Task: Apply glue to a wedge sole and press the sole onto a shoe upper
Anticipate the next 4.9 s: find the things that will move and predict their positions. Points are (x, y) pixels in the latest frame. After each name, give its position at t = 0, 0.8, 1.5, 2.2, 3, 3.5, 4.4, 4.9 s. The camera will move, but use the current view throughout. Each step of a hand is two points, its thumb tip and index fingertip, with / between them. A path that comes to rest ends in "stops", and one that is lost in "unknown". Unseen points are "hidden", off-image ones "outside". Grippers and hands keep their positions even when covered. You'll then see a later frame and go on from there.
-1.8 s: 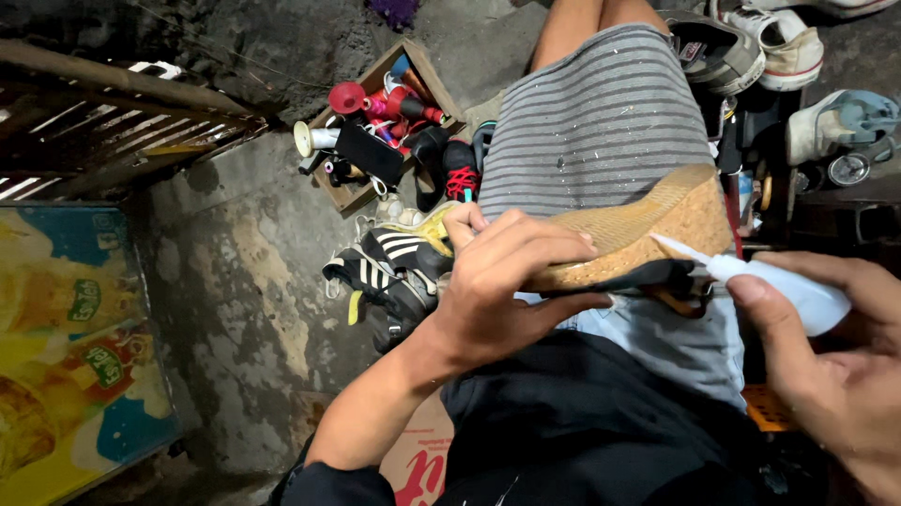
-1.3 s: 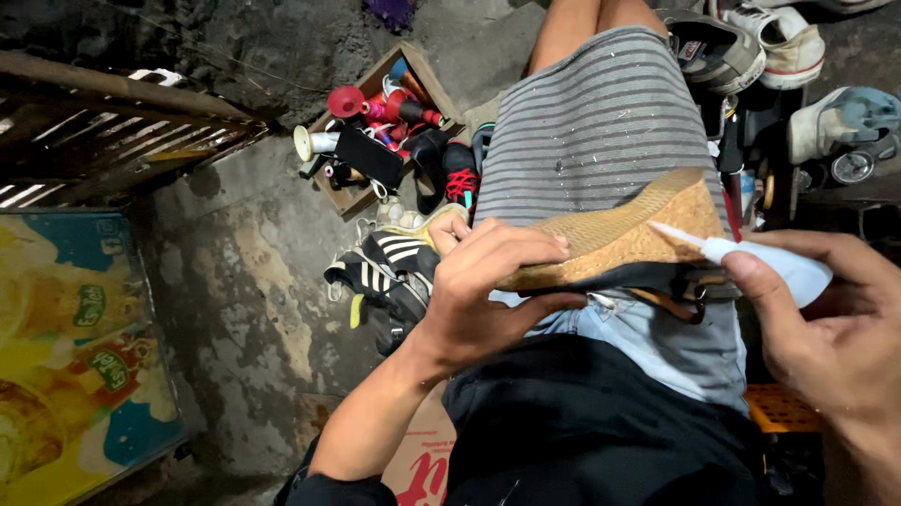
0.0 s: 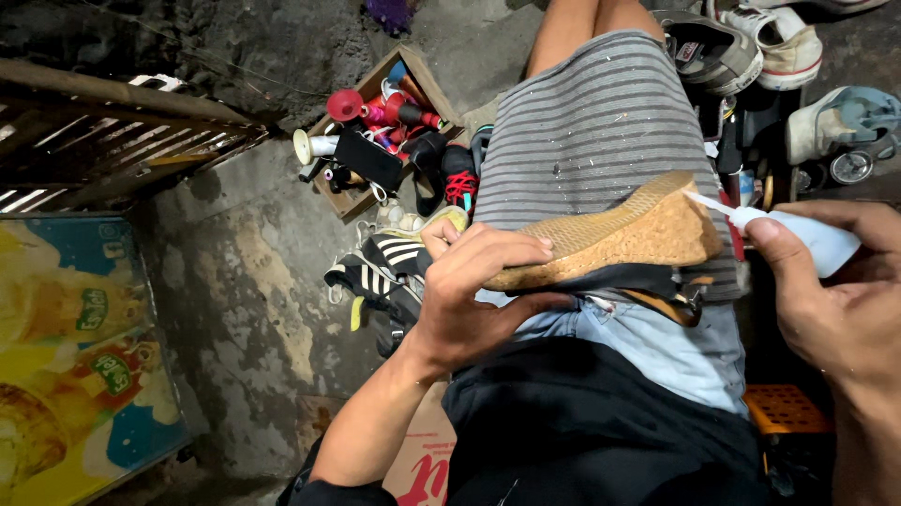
white glue bottle: (800, 238) (746, 221) (801, 300) (861, 367) (850, 367) (867, 366) outside (858, 308)
black cork wedge sandal: (626, 245) (613, 249) (649, 295) (671, 308) (662, 307) (656, 314) (655, 341) (669, 356)
left hand: (570, 304)/(546, 261) (602, 312)/(577, 173) (660, 335)/(655, 232) (670, 319)/(712, 258) (684, 341)/(706, 259) (626, 327)/(687, 268) (663, 381)/(669, 297) (681, 383)/(679, 308)
right hand: (765, 216)/(788, 208) (770, 207)/(752, 210) (818, 308)/(794, 282) (816, 350)/(852, 327) (807, 344)/(844, 325) (820, 349)/(843, 321) outside (877, 323)/(897, 284)

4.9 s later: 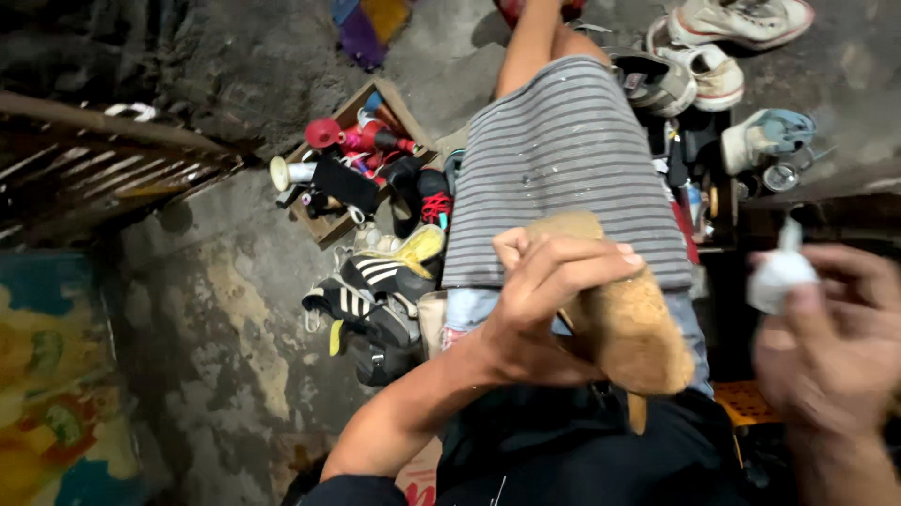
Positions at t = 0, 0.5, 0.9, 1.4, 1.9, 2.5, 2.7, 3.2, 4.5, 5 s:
white glue bottle: (781, 277) (814, 210) (813, 211) (806, 217) (800, 216) (814, 215) stops
black cork wedge sandal: (626, 316) (685, 303) (675, 302) (672, 286) (668, 294) (624, 293) (613, 305) (617, 330) (584, 312) (588, 314)
left hand: (639, 343)/(630, 271) (676, 351)/(660, 252) (655, 358)/(649, 248) (662, 338)/(643, 233) (657, 337)/(637, 224) (640, 340)/(649, 210) (640, 354)/(652, 219) (660, 369)/(664, 252) (471, 384)/(479, 237) (542, 343)/(536, 258)
right hand: (798, 290)/(811, 257) (803, 215)/(829, 213) (808, 216)/(827, 223) (803, 222)/(818, 221) (818, 221)/(817, 229) (638, 349)/(675, 202) (641, 349)/(684, 211) (684, 381)/(705, 243) (736, 281)/(730, 220) unknown

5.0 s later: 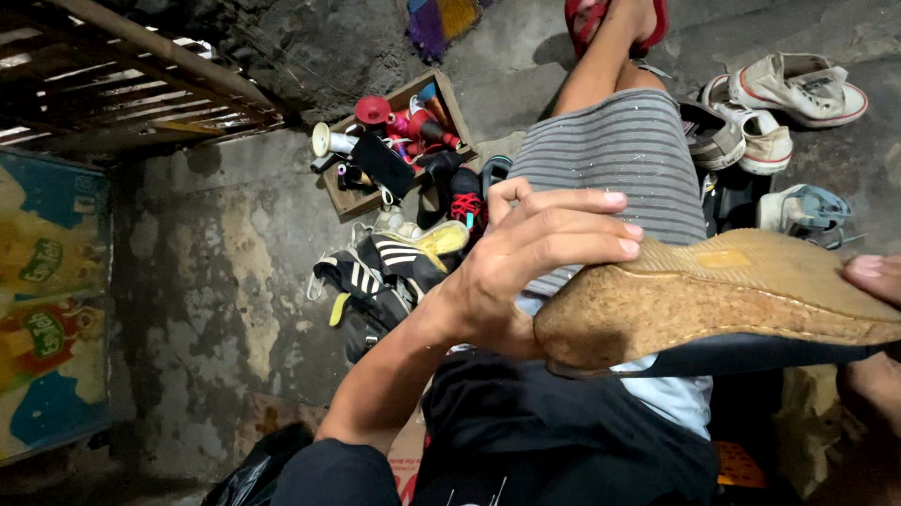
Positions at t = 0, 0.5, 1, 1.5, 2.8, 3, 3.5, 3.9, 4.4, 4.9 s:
black cork wedge sandal: (711, 302) (779, 308) (884, 343) outside outside outside outside outside hidden hidden
cork wedge sandal with yellow underside: hidden hidden hidden outside outside outside outside outside outside (741, 236)
left hand: (615, 335)/(628, 254) (621, 361)/(652, 251) (655, 326)/(660, 231) (718, 363)/(765, 285) outside outside outside outside (887, 344)/(859, 274) (631, 198)/(650, 213)

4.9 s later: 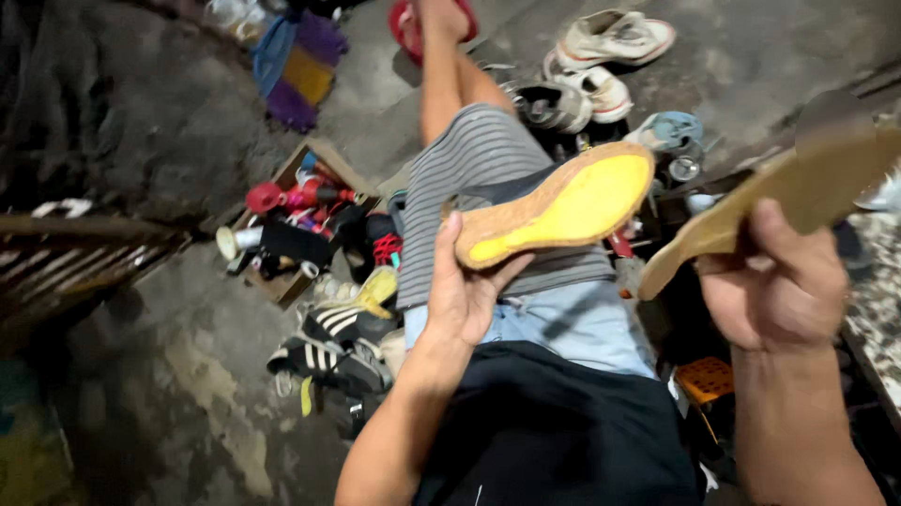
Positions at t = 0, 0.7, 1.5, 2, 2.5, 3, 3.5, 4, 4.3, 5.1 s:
cork wedge sandal with yellow underside: (560, 207) (517, 214) (508, 209) (468, 199) (507, 212) (527, 220) (529, 227) (529, 237) (527, 241) (532, 247)
tan rubber sole: (781, 194) (633, 172) (556, 150) (648, 161) (574, 213) (556, 232) (558, 237) (559, 242) (556, 244) (562, 252)
left hand: (454, 214)/(487, 215) (474, 239)/(448, 194) (524, 249)/(447, 155) (446, 213)/(425, 134) (502, 243)/(503, 155) (512, 253)/(515, 169) (510, 263)/(519, 180) (514, 269)/(520, 188) (517, 276)/(519, 192) (537, 277)/(528, 204)
right hand: (767, 205)/(778, 176) (622, 172)/(616, 171) (561, 167)/(524, 144) (651, 177)/(653, 71) (568, 272)/(582, 147) (551, 283)/(577, 173) (556, 282)/(580, 176) (560, 289)/(577, 179) (557, 287)/(574, 186) (569, 295)/(576, 190)

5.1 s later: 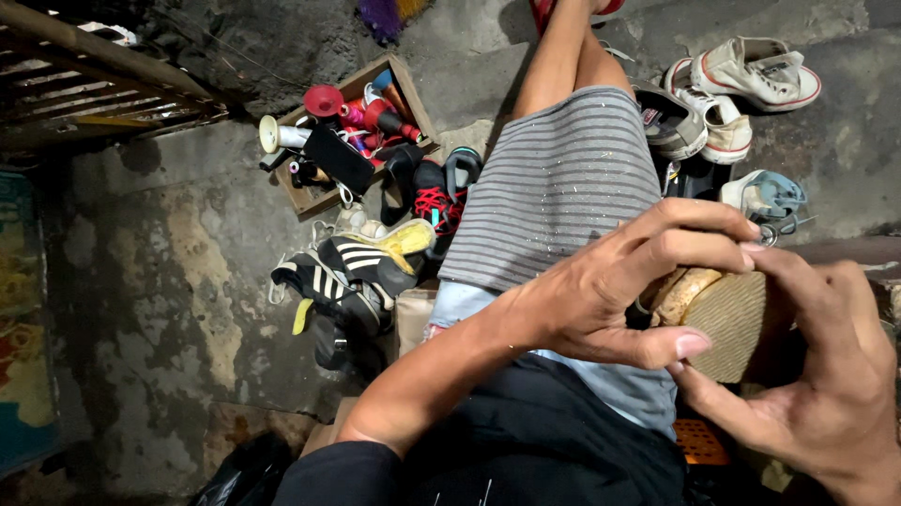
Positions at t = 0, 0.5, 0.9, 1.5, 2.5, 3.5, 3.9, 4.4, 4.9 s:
cork wedge sandal with yellow underside: (687, 301) (690, 300) (685, 302) (672, 303) (675, 317) (685, 256) (683, 253) (665, 249) (624, 300)
tan rubber sole: (728, 323) (728, 332) (717, 342) (700, 341) (688, 349) (701, 279) (719, 226) (680, 258) (633, 321)
left hand: (705, 347)/(743, 266) (711, 349)/(711, 250) (708, 335)/(700, 269) (691, 334)/(693, 271) (673, 345)/(679, 303) (699, 240)/(714, 199) (718, 150)/(705, 161) (684, 233)/(689, 186) (623, 317)/(628, 272)
right hand: (683, 357)/(761, 255) (683, 360)/(755, 266) (672, 366)/(740, 275) (653, 367)/(727, 269) (642, 364)/(722, 313) (660, 323)/(740, 219) (685, 267)/(745, 157) (633, 308)/(716, 203) (598, 342)/(683, 288)

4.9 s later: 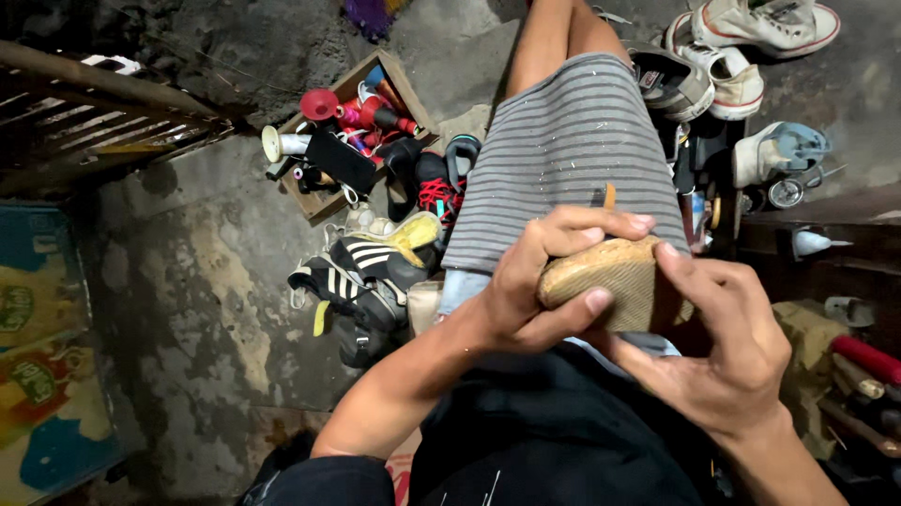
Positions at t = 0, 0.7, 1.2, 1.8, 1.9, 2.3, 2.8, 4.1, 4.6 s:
cork wedge sandal with yellow underside: (608, 274) (615, 218) (627, 207) (634, 203) (636, 200) (642, 194) (612, 265) (690, 298) (684, 305)
tan rubber sole: (619, 295) (629, 223) (640, 206) (644, 194) (645, 188) (650, 169) (620, 254) (646, 285) (642, 299)
left hand: (602, 293)/(599, 245) (643, 220)/(612, 163) (653, 178)/(614, 138) (661, 167)/(617, 128) (662, 157)/(616, 122) (665, 136)/(619, 116) (571, 279)/(654, 193) (635, 325)/(623, 259) (625, 334)/(620, 266)
right hand: (593, 320)/(673, 256) (613, 280)/(685, 177) (622, 267)/(692, 160) (637, 255)/(698, 165) (636, 248)/(697, 163) (650, 238)/(690, 177) (618, 284)/(657, 214) (764, 335)/(790, 252) (757, 359)/(778, 271)

